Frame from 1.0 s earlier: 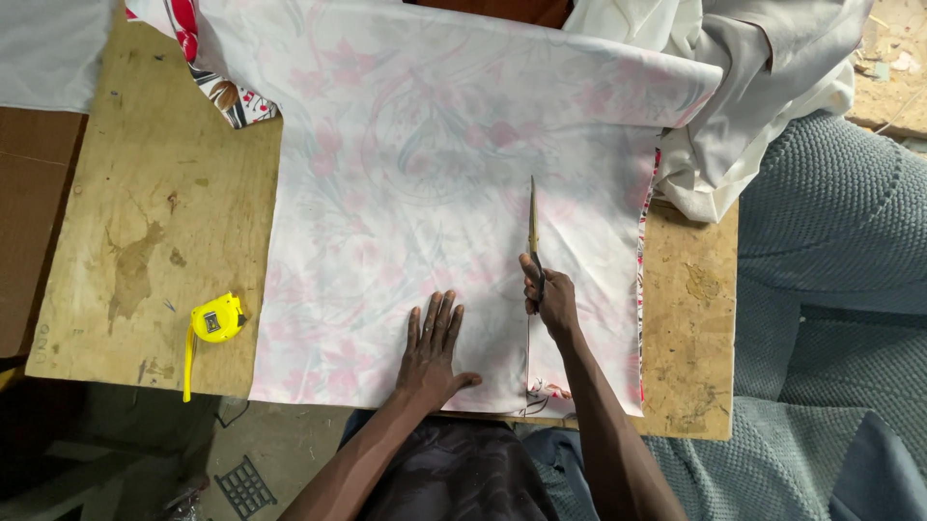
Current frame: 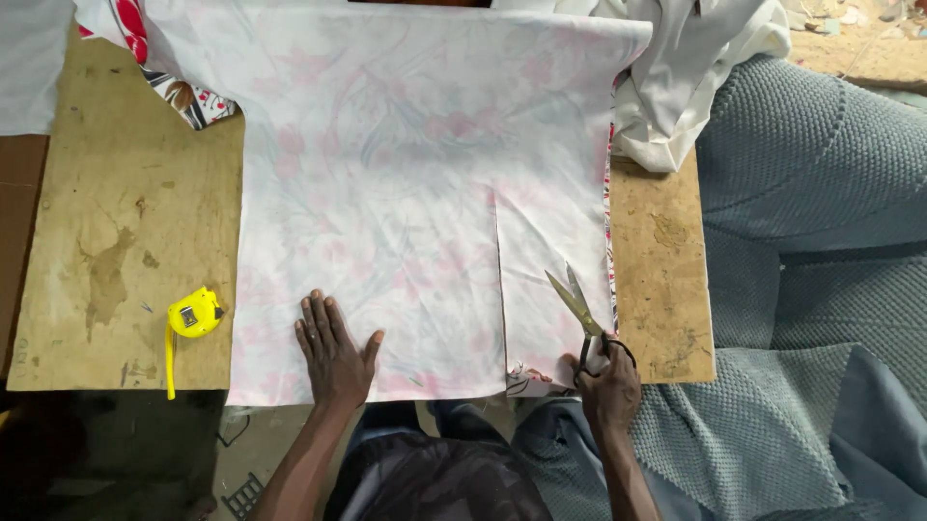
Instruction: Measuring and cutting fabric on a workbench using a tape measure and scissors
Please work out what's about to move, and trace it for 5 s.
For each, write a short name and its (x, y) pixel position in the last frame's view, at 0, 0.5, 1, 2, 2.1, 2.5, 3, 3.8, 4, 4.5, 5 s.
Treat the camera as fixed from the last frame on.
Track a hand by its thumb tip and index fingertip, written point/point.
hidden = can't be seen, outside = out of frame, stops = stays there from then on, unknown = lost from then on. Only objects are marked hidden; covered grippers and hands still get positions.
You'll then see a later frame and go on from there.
black-handled tailor scissors: (589, 324) (607, 361) (576, 378) (496, 399) (499, 394) (496, 356) (493, 322) (491, 302) (492, 300) (492, 284) (492, 266)
folded white floral fabric: (423, 214) (420, 231) (421, 248) stops
left hand: (385, 333)/(331, 298) (366, 363)/(318, 322) (363, 389)/(313, 345) (429, 331)/(392, 289) (429, 331)/(392, 289) (429, 332)/(392, 288) (428, 330)/(390, 287) (426, 330)/(388, 285) (426, 328)/(388, 285) (405, 284)/(366, 247) (401, 283)/(364, 245)
right hand: (570, 358)/(608, 342) (581, 393)/(614, 388) (555, 408)/(587, 403) (487, 424)/(498, 454) (489, 421)/(498, 452) (482, 372)/(485, 400) (478, 340)/(485, 368) (475, 320)/(486, 351) (476, 320)/(486, 350) (475, 302)/(484, 332) (476, 281)/(483, 312)

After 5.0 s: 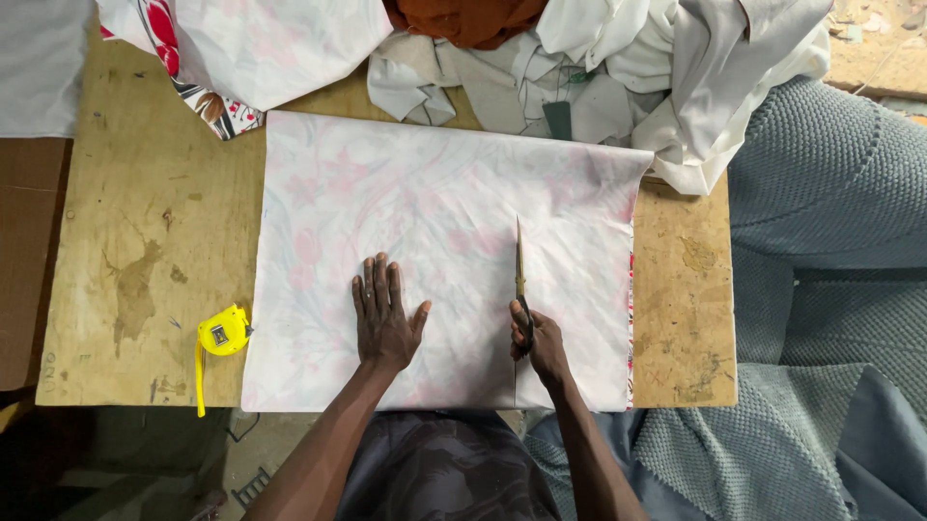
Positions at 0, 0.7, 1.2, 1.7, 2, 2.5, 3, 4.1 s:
black-handled tailor scissors: (521, 285) (518, 262) (521, 242) (522, 229) (523, 220) (522, 197) (524, 179) (682, 259)
narrow strip of white floral fabric: hidden hidden hidden hidden hidden (575, 264) (575, 264) (638, 277)
left hand: (431, 301)/(394, 263) (432, 300)/(394, 262) (430, 300)/(393, 262) (431, 299)/(393, 261) (431, 299)/(392, 261) (431, 298)/(392, 260) (430, 297)/(392, 259) (398, 313)/(364, 280)
right hand: (505, 301)/(511, 331) (504, 278)/(510, 308) (507, 257)/(511, 288) (510, 245)/(511, 272) (507, 238)/(512, 266) (508, 213)/(512, 243) (514, 193)/(519, 224) (659, 300)/(687, 292)

